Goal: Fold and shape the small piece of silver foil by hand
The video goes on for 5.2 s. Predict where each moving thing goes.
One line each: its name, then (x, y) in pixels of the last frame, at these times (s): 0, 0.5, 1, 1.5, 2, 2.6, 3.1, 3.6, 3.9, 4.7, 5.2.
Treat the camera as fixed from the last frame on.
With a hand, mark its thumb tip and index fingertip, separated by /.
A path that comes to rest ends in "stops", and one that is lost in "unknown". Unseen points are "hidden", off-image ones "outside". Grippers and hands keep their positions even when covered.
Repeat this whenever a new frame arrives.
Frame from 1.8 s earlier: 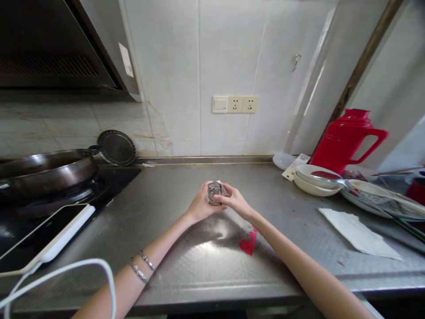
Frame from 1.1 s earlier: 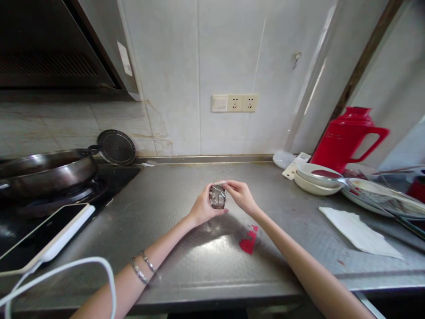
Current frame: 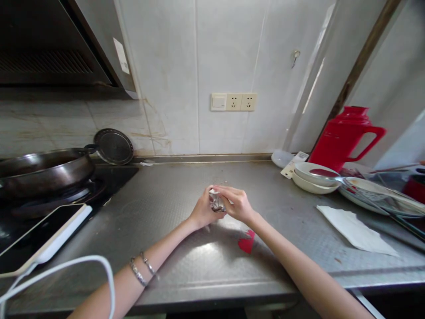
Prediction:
small shiny glass cup: (217, 200) (217, 198) (213, 194) (214, 194) (217, 197) (216, 197) (213, 191) stops
small folded white tissue: (214, 191) (216, 190) (217, 187) (219, 185) (215, 186) (212, 194) (217, 186) (214, 189) (216, 187) (216, 181) (216, 180)
left hand: (226, 213)/(218, 189) (228, 210)/(217, 188) (227, 203)/(217, 190) (227, 203)/(217, 189) (226, 209)/(216, 187) (226, 208)/(219, 190) (224, 202)/(216, 187) (224, 202)/(217, 189) (223, 199)/(218, 188) (221, 195)/(217, 190) (221, 192)/(219, 187)
right hand: (222, 194)/(212, 192) (223, 191)/(215, 189) (223, 189)/(214, 187) (224, 189)/(216, 186) (223, 190)/(214, 188) (220, 199)/(209, 196) (224, 191)/(215, 187) (222, 194)/(212, 190) (224, 193)/(214, 190) (219, 194)/(215, 180) (210, 204)/(212, 182)

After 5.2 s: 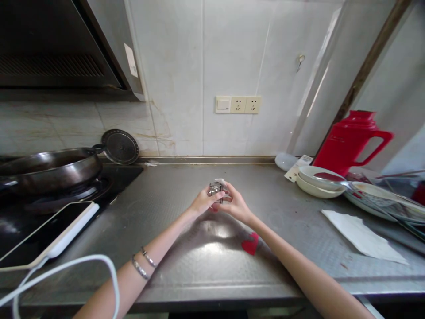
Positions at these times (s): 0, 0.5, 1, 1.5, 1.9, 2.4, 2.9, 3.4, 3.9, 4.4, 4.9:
small shiny glass cup: (216, 191) (217, 193) (218, 196) (218, 196) (217, 196) (219, 196) (219, 196) (221, 200) (224, 203) (220, 198) (224, 201)
small folded white tissue: (220, 182) (223, 183) (225, 184) (222, 183) (220, 183) (222, 184) (222, 185) (219, 186) (220, 189) (216, 194) (226, 188)
left hand: (225, 193)/(223, 188) (228, 208)/(218, 183) (228, 210)/(218, 185) (227, 209)/(217, 184) (228, 207)/(217, 185) (230, 208)/(218, 187) (229, 207)/(218, 186) (229, 211)/(222, 188) (230, 214)/(227, 191) (230, 210)/(221, 187) (232, 214)/(223, 190)
right hand: (215, 205)/(217, 183) (216, 196)/(215, 185) (226, 185)/(219, 184) (227, 187)/(222, 187) (228, 188)/(222, 187) (230, 189)/(223, 188) (231, 190)/(224, 191) (225, 189)/(222, 188) (224, 197)/(218, 200) (227, 198)/(217, 196) (231, 189)/(224, 190)

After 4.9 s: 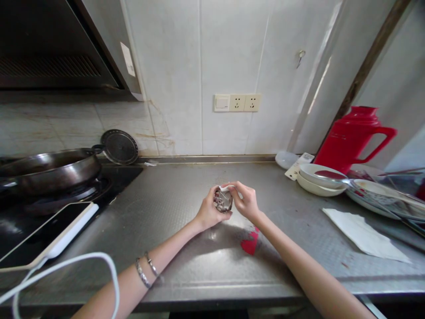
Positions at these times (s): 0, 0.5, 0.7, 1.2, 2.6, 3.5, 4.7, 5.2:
small shiny glass cup: (223, 200) (224, 200) (221, 200) (219, 196) (219, 195) (216, 195) (210, 189) (213, 195)
small folded white tissue: (224, 188) (228, 186) (220, 190) (218, 190) (215, 194) (226, 182) (206, 191) (217, 199)
left hand: (232, 214)/(223, 189) (233, 215)/(224, 190) (231, 212)/(224, 188) (231, 210)/(221, 188) (230, 207)/(224, 194) (225, 195)/(223, 195) (201, 182)/(207, 191) (205, 187)/(216, 193)
right hand: (230, 189)/(222, 189) (231, 186)/(226, 188) (227, 195)/(219, 191) (226, 196)/(217, 191) (226, 199)/(214, 194) (229, 181)/(226, 181) (209, 201)/(199, 196) (227, 210)/(214, 206)

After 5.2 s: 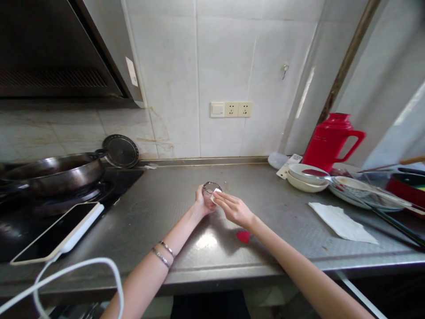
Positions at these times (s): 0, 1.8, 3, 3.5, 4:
small folded white tissue: (215, 195) (222, 187) (216, 191) (217, 189) (216, 187)
left hand: (204, 186)/(213, 191) (212, 182)/(217, 195) unknown
right hand: (224, 205)/(212, 202) (224, 190)/(217, 186) (222, 205)/(212, 204) (223, 212)/(214, 208) (232, 209)/(220, 207)

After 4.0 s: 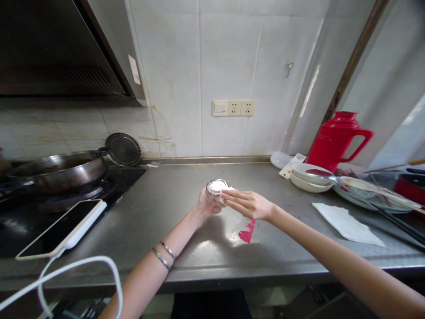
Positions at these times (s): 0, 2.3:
small folded white tissue: (218, 186) (232, 193)
left hand: (216, 188)/(220, 192) (214, 183)/(230, 194)
right hand: (234, 208)/(223, 206) (239, 200)/(230, 194)

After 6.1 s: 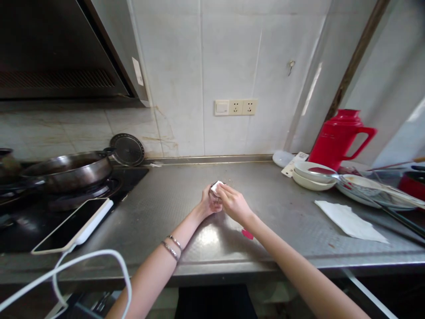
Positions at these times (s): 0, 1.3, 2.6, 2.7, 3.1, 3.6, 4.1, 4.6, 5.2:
small shiny glass cup: (216, 192) (218, 191) (218, 191) (219, 190) (218, 190) (216, 191) (215, 189) (212, 184) (215, 183)
small folded white tissue: (216, 187) (221, 189) (214, 186) (212, 189) (217, 189) (218, 185) (210, 194) (229, 170) (226, 175)
right hand: (223, 196)/(214, 191) (232, 199)/(220, 194) (219, 196)/(210, 190) (218, 199)/(208, 192) (226, 194)/(217, 189) (225, 195)/(214, 186) (216, 201)/(208, 197) (235, 167)/(233, 167) (228, 178)/(228, 177)

